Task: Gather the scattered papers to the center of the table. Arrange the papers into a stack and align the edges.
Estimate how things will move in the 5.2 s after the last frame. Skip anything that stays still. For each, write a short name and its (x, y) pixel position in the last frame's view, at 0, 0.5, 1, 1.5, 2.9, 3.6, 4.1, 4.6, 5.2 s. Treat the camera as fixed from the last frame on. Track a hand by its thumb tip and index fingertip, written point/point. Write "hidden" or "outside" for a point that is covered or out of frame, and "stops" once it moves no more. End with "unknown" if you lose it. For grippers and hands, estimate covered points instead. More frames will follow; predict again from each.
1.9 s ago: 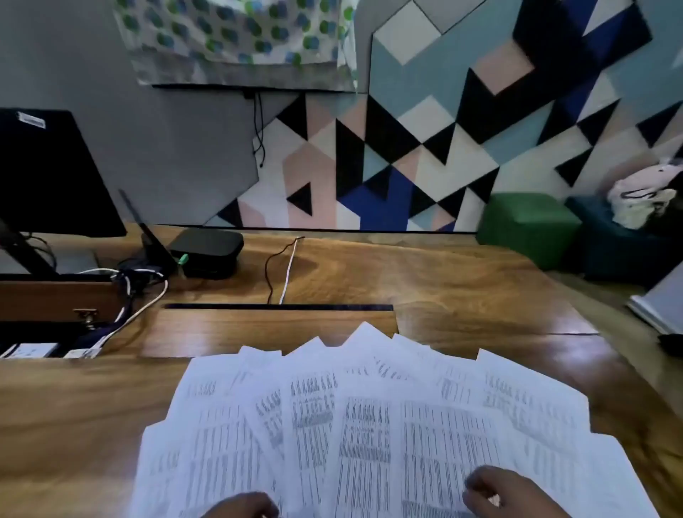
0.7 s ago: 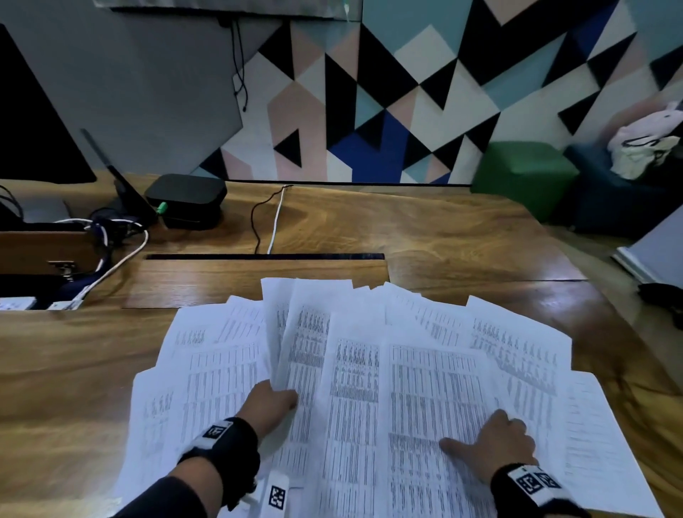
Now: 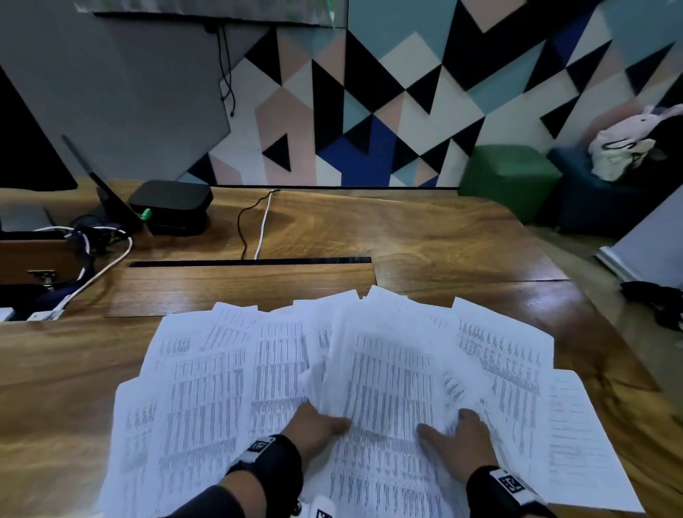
stack of printed white papers: (384, 406) (378, 407) (360, 409) (367, 403) (365, 412) (356, 435) (351, 439) (352, 440) (356, 449)
left hand: (356, 425)/(345, 417) (330, 432)/(329, 414) (306, 440)/(313, 432) (324, 464)/(335, 454) (315, 409)/(324, 399) (210, 423)/(112, 437) (188, 429)/(163, 432) (180, 425)/(179, 417) (44, 323)/(75, 283)
right hand: (415, 427)/(454, 416) (440, 387)/(423, 391) (440, 388)/(435, 401) (448, 366)/(439, 384) (406, 389)/(406, 389) (412, 436)/(419, 445) (412, 438)/(419, 450) (411, 440)/(420, 450) (415, 446)/(424, 456)

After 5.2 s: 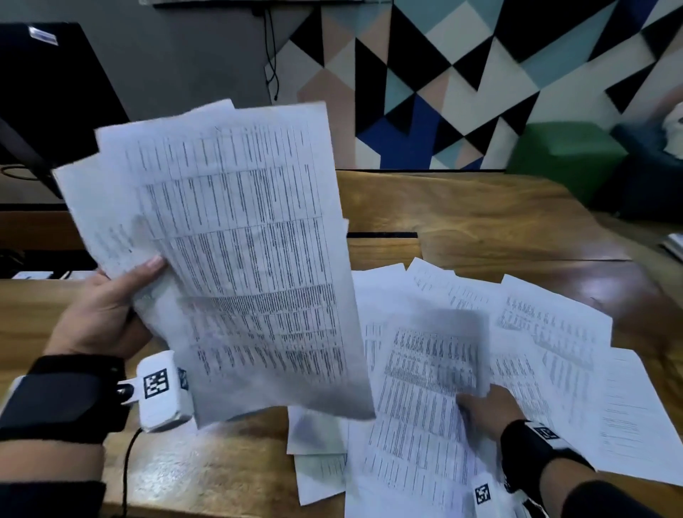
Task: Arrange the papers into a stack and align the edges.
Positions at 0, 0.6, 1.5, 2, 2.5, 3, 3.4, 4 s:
stack of printed white papers: (411, 395) (405, 396) (433, 391) (436, 391) (434, 382) (419, 381) (425, 381) (410, 364)
left hand: (169, 258)/(184, 231) (347, 385)/(338, 381) (330, 373)/(279, 365) (333, 378)/(297, 373) (272, 305)/(274, 296) (361, 375)/(354, 365) (390, 389)/(366, 375) (368, 358)/(368, 348)
right hand: (463, 404)/(473, 412) (464, 402)/(475, 405) (485, 399)/(486, 399) (478, 398)/(480, 405) (480, 396)/(483, 403) (469, 402)/(472, 401) (448, 400)/(454, 389) (436, 372)/(436, 362)

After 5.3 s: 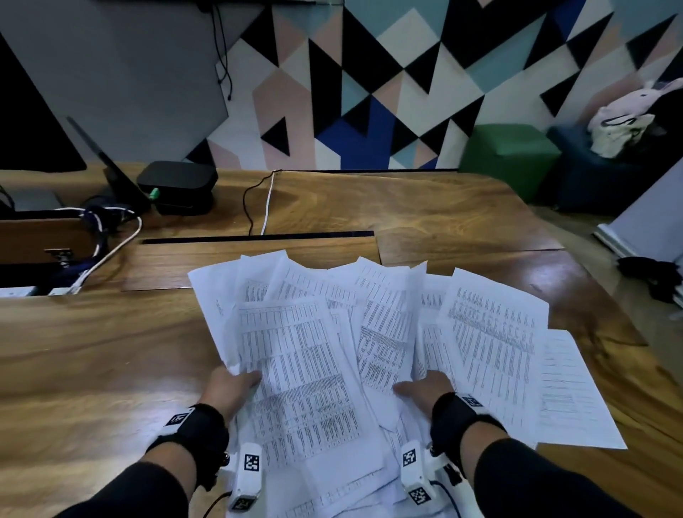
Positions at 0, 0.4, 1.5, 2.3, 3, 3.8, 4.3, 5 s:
stack of printed white papers: (326, 379) (314, 386) (321, 376) (305, 372) (290, 394) (278, 400) (272, 400) (289, 393)
left hand: (259, 372)/(261, 369) (246, 381)/(247, 372) (270, 393)/(271, 389) (237, 390)/(239, 380) (215, 401)/(214, 389) (207, 412)/(209, 401) (221, 406)/(221, 397) (242, 378)/(243, 380)
right hand: (394, 383)/(421, 378) (437, 328)/(437, 325) (353, 404)/(369, 394) (421, 395)/(470, 389) (388, 364)/(413, 333) (362, 347)/(373, 346) (388, 237)/(392, 229) (335, 377)/(335, 385)

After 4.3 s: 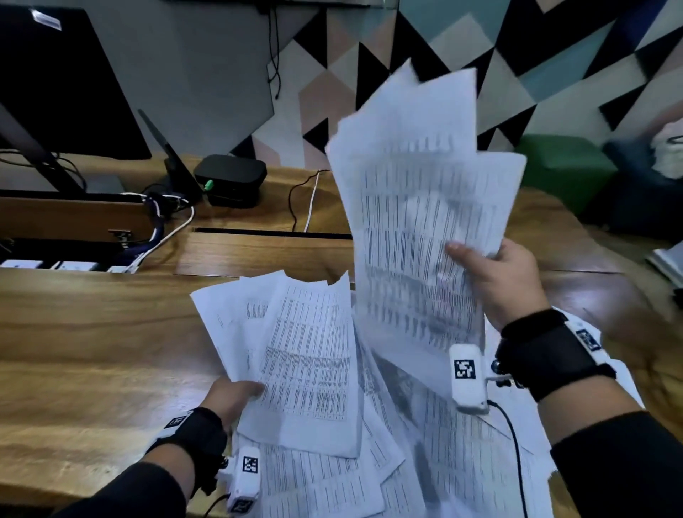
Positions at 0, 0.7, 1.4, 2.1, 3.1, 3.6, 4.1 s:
stack of printed white papers: (315, 395) (327, 390) (332, 379) (335, 395) (338, 401) (338, 390) (336, 387)
left hand: (261, 394)/(260, 386) (284, 370)/(284, 372) (264, 364)/(260, 369) (254, 390)/(250, 386) (262, 391)/(262, 385) (270, 386)/(268, 389) (284, 380)/(283, 374)
right hand: (448, 246)/(450, 239) (373, 381)/(371, 388) (502, 394)/(563, 426) (484, 429)/(527, 439) (463, 380)/(461, 379) (408, 342)/(408, 339) (417, 371)/(433, 373)

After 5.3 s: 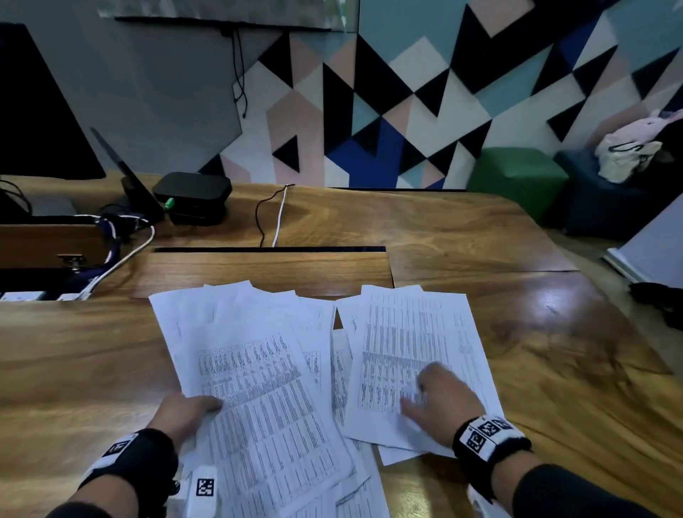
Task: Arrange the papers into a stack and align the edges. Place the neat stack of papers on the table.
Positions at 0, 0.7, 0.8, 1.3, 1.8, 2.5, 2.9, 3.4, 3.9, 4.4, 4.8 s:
stack of printed white papers: (293, 401) (292, 401) (292, 402) (303, 404) (321, 393) (317, 397) (328, 370) (338, 345) (365, 247) (358, 270) (343, 273)
left hand: (220, 405)/(219, 399) (217, 410)/(215, 404) (217, 409)/(215, 405) (225, 407)/(222, 399) (263, 407)/(259, 411) (278, 398)/(276, 396) (287, 373)/(286, 368) (300, 352)/(298, 353) (309, 307)/(304, 290) (288, 316)/(289, 299) (286, 303)/(287, 301)
right hand: (402, 401)/(421, 397) (426, 398)/(498, 398) (426, 396)/(487, 408) (433, 390)/(438, 390) (396, 351)/(391, 338) (377, 413)/(400, 417) (383, 392)/(380, 379) (403, 358)/(395, 356) (422, 306)/(432, 300) (491, 299)/(422, 293) (416, 314)/(398, 295)

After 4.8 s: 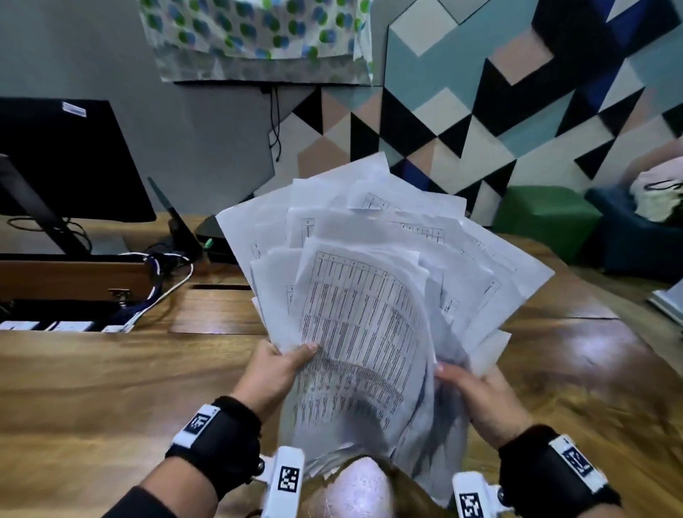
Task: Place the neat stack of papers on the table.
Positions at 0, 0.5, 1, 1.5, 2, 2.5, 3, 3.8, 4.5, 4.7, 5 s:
stack of printed white papers: (368, 320) (393, 264) (375, 355) (375, 370) (378, 380) (366, 367) (383, 327) (379, 388) (372, 377) (371, 405) (370, 376)
left hand: (313, 347)/(314, 344) (328, 323)/(326, 312) (312, 362)/(310, 353) (326, 380)/(321, 366) (336, 374)/(330, 366) (318, 381)/(323, 370) (290, 356)/(288, 347) (288, 400)/(286, 392) (267, 387)/(267, 379) (274, 404)/(277, 398) (268, 384)/(261, 373)
right hand: (440, 368)/(422, 345) (455, 326)/(466, 304) (432, 374)/(433, 369) (428, 381)/(429, 369) (430, 391)/(433, 387) (421, 410)/(417, 394) (460, 362)/(466, 348) (458, 405)/(457, 401) (470, 390)/(467, 403) (463, 408)/(461, 419) (468, 392)/(463, 399)

